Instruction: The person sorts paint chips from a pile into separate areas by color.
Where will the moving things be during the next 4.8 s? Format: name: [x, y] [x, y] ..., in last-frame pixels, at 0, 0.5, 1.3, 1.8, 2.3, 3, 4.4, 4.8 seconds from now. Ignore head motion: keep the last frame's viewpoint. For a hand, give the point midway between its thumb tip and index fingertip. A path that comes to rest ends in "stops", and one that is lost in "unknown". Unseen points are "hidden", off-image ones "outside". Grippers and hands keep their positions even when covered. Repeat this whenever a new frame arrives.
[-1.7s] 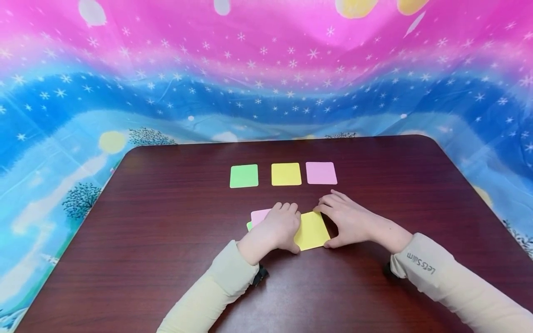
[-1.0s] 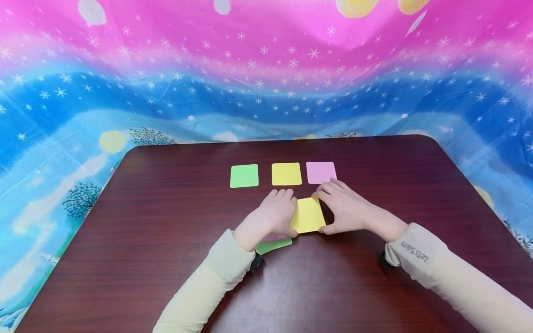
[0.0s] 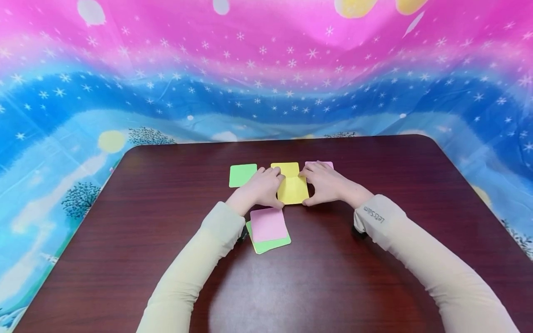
yellow paint chip: [292, 191] [291, 180] [291, 173] [288, 173] stops
left hand: [286, 193] [283, 181] [281, 176] [281, 177] [277, 181] [270, 202] [265, 227] [271, 221]
right hand: [304, 190] [299, 180] [296, 175] [296, 177] [296, 182] [289, 201] [282, 226] [287, 220]

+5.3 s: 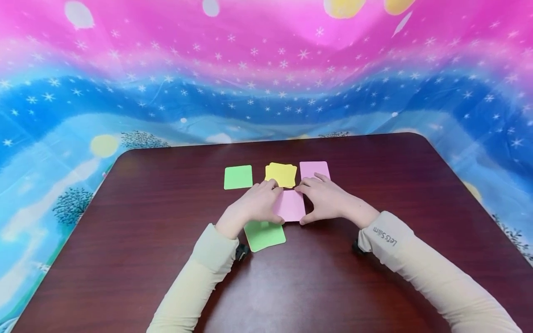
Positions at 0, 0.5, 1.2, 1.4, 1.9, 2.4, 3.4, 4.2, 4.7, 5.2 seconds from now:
pink paint chip: [289, 206] [301, 194] [311, 181] [313, 178] [315, 173] stops
left hand: [285, 207] [295, 196] [304, 185] [306, 182] [309, 178] [309, 180] [289, 185] [268, 210] [261, 236] [258, 237]
right hand: [301, 207] [314, 195] [323, 183] [325, 180] [327, 175] [327, 178] [305, 194] [282, 221] [277, 232] [277, 232]

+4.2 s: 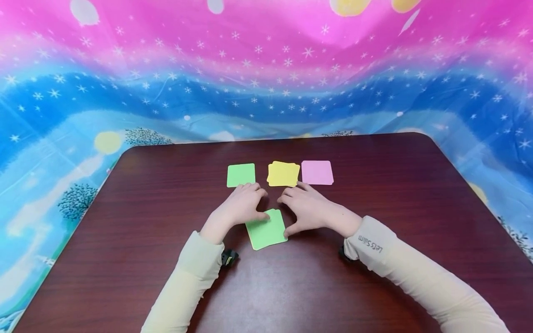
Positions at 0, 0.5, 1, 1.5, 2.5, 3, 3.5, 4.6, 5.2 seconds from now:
green paint chip: [266, 229] [267, 229] [266, 229] [262, 223] [249, 183] [247, 176] [245, 174] stops
left hand: [270, 209] [263, 235] [261, 236] [255, 227] [247, 186] [244, 176] [242, 175] [252, 195] [259, 227]
right hand: [284, 220] [279, 231] [280, 231] [275, 222] [261, 186] [256, 177] [253, 176] [261, 193] [274, 220]

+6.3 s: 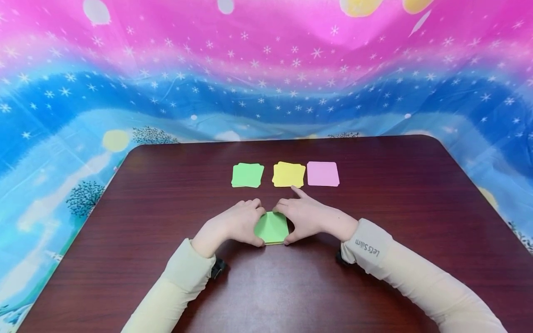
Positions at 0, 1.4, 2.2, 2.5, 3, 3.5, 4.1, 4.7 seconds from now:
green paint chip: [272, 227] [270, 222] [267, 212] [260, 200] [254, 183] [248, 176] [245, 174] [244, 174]
left hand: [265, 232] [266, 225] [264, 216] [258, 203] [252, 187] [246, 179] [243, 179] [244, 187]
right hand: [282, 229] [278, 224] [275, 214] [270, 201] [263, 185] [256, 178] [253, 176] [256, 185]

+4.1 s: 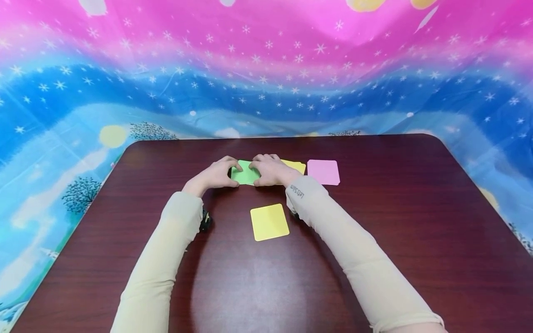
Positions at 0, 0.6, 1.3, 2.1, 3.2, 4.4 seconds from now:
yellow paint chip: [270, 222] [270, 222] [270, 222] [272, 228] [278, 216] [289, 176]
left hand: [242, 178] [244, 185] [256, 209] [260, 228] [265, 212] [279, 175]
right hand: [253, 174] [256, 184] [272, 209] [280, 222] [285, 212] [296, 176]

